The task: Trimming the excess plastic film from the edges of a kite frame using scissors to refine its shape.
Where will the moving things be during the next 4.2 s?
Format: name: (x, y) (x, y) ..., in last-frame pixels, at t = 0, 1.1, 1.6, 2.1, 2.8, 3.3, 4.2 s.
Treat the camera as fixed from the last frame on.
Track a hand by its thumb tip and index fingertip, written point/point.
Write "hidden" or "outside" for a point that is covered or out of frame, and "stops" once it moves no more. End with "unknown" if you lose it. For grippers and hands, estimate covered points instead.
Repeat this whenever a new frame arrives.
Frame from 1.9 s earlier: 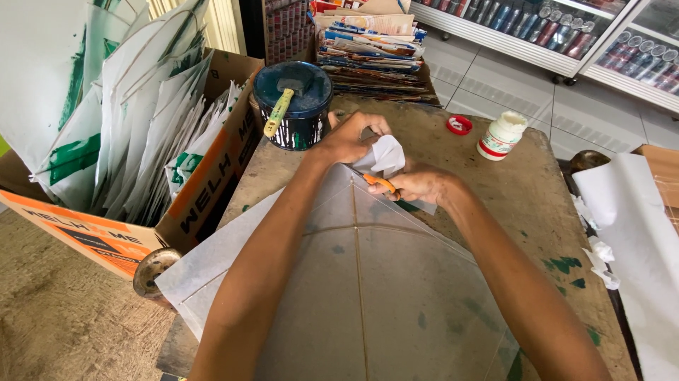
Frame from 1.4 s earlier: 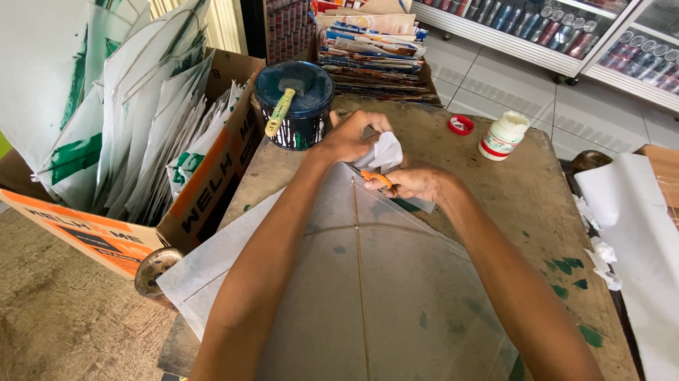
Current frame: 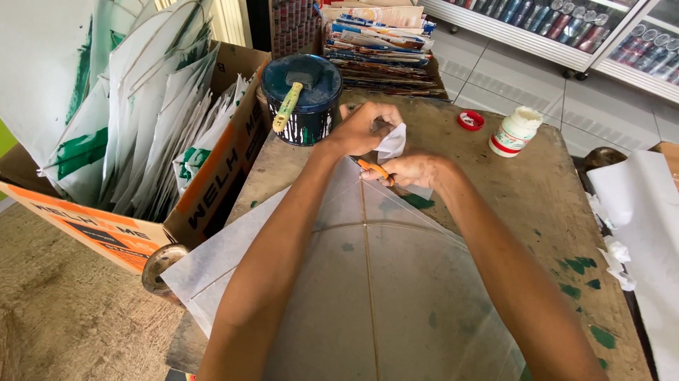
orange-handled scissors: (370, 168) (459, 197) (545, 205) (650, 226) (664, 259) (649, 253) (668, 256)
crumpled white film offcut: (392, 143) (465, 154) (490, 160) (609, 255) (626, 270) (619, 261) (618, 262)
left hand: (392, 129)/(401, 130) (470, 158)/(469, 146) (486, 138)/(497, 134) (642, 243)/(641, 225) (635, 257)/(630, 262) (628, 252)/(639, 245) (626, 259)/(635, 250)
right hand: (357, 177)/(371, 180) (461, 213)/(473, 160) (542, 215)/(571, 179) (627, 239)/outside (656, 274)/outside (652, 278)/outside (661, 271)/outside

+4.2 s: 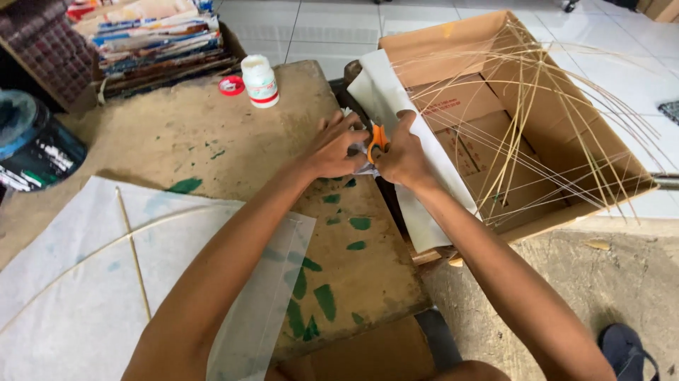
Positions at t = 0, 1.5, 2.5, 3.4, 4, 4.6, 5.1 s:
orange-handled scissors: (377, 138) (173, 174) (194, 165) (228, 158) (234, 156) (247, 150) (251, 141)
translucent film kite with bamboo frame: (138, 286) (142, 313) (159, 296) (130, 294) (121, 293) (133, 288) (133, 284)
left hand: (361, 154)/(370, 143) (121, 234)/(117, 223) (149, 224)/(156, 226) (166, 222)/(168, 232) (177, 225)/(180, 234) (200, 167)/(210, 158) (216, 167)/(217, 164)
right hand: (375, 153)/(396, 122) (172, 194)/(177, 151) (194, 184)/(195, 141) (226, 174)/(229, 134) (236, 178)/(233, 134) (249, 164)/(248, 127) (244, 154)/(255, 122)

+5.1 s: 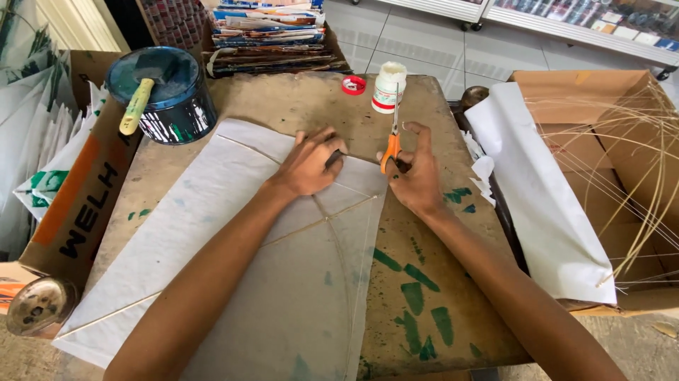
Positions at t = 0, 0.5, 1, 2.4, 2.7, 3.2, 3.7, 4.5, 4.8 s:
translucent film kite with bamboo frame: (249, 254) (253, 248) (251, 248) (256, 253) (256, 251) (256, 250) (261, 250) (267, 244) (269, 243)
left hand: (341, 160)/(342, 157) (340, 156)/(339, 155) (340, 162)/(340, 160) (331, 154)/(336, 152) (332, 153)/(334, 152) (334, 156)/(336, 150) (359, 195)/(376, 196) (353, 207)/(379, 199) (352, 208)/(380, 200)
right hand: (384, 155)/(402, 127) (379, 160)/(397, 132) (381, 162)/(397, 133) (385, 166)/(402, 133) (387, 162)/(403, 132) (384, 162)/(403, 135) (388, 162)/(400, 136) (393, 165)/(402, 138) (394, 166)/(402, 139)

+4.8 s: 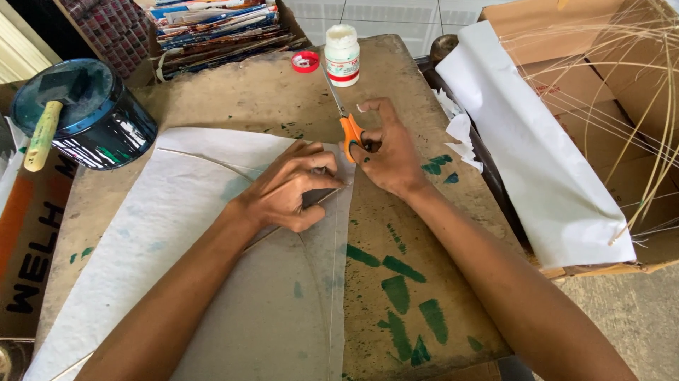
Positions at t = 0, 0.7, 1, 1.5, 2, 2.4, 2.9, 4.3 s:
orange-handled scissors: (349, 128) (352, 126) (353, 123) (354, 123) (354, 123) (354, 123) (355, 123) (410, 174)
left hand: (313, 205)/(344, 190) (311, 201)/(340, 184) (309, 167)/(325, 151) (310, 141)/(315, 133) (324, 143)/(328, 140) (326, 148)/(327, 142) (330, 147)/(329, 140) (345, 143)/(345, 142)
right hand: (355, 147)/(359, 113) (356, 145)/(358, 111) (349, 141)/(361, 108) (344, 138)/(363, 108) (342, 140)/(362, 105) (349, 140)/(360, 107) (342, 138)/(361, 106) (422, 193)/(407, 163)

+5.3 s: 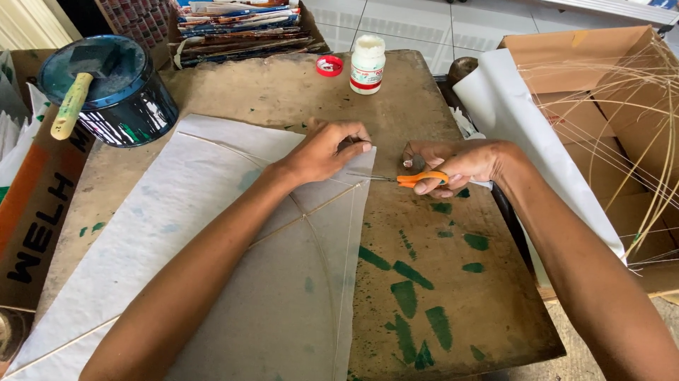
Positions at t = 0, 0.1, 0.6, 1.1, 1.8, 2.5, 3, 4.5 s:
orange-handled scissors: (410, 180) (409, 180) (409, 181) (408, 182) (405, 182) (404, 183) (400, 183) (391, 181)
right hand: (423, 196)/(410, 173) (423, 196)/(411, 174) (414, 201)/(398, 172) (414, 203)/(399, 173) (413, 201)/(400, 173) (409, 202)/(400, 174) (404, 203)/(396, 173) (394, 196)/(390, 170)

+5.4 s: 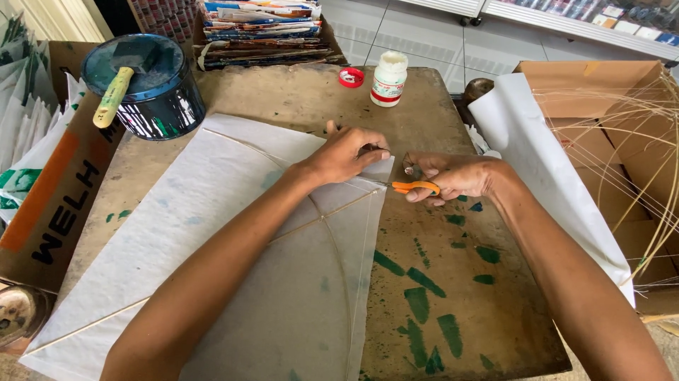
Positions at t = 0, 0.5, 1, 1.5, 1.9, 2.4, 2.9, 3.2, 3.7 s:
orange-handled scissors: (403, 186) (401, 187) (397, 187) (395, 185) (393, 184) (392, 186) (391, 185) stops
left hand: (386, 153)/(387, 153) (383, 153)/(387, 153) (380, 153)/(386, 154) (382, 153)/(388, 152) (383, 153)/(389, 152) (371, 139)/(365, 156) (342, 146)/(343, 147) stops
right hand: (405, 201)/(402, 178) (403, 203)/(399, 176) (398, 204)/(390, 177) (397, 203)/(393, 176) (393, 200)/(390, 171) (392, 201)/(391, 174) (391, 200)/(384, 170) (383, 197)/(377, 167) (390, 198)/(380, 163)

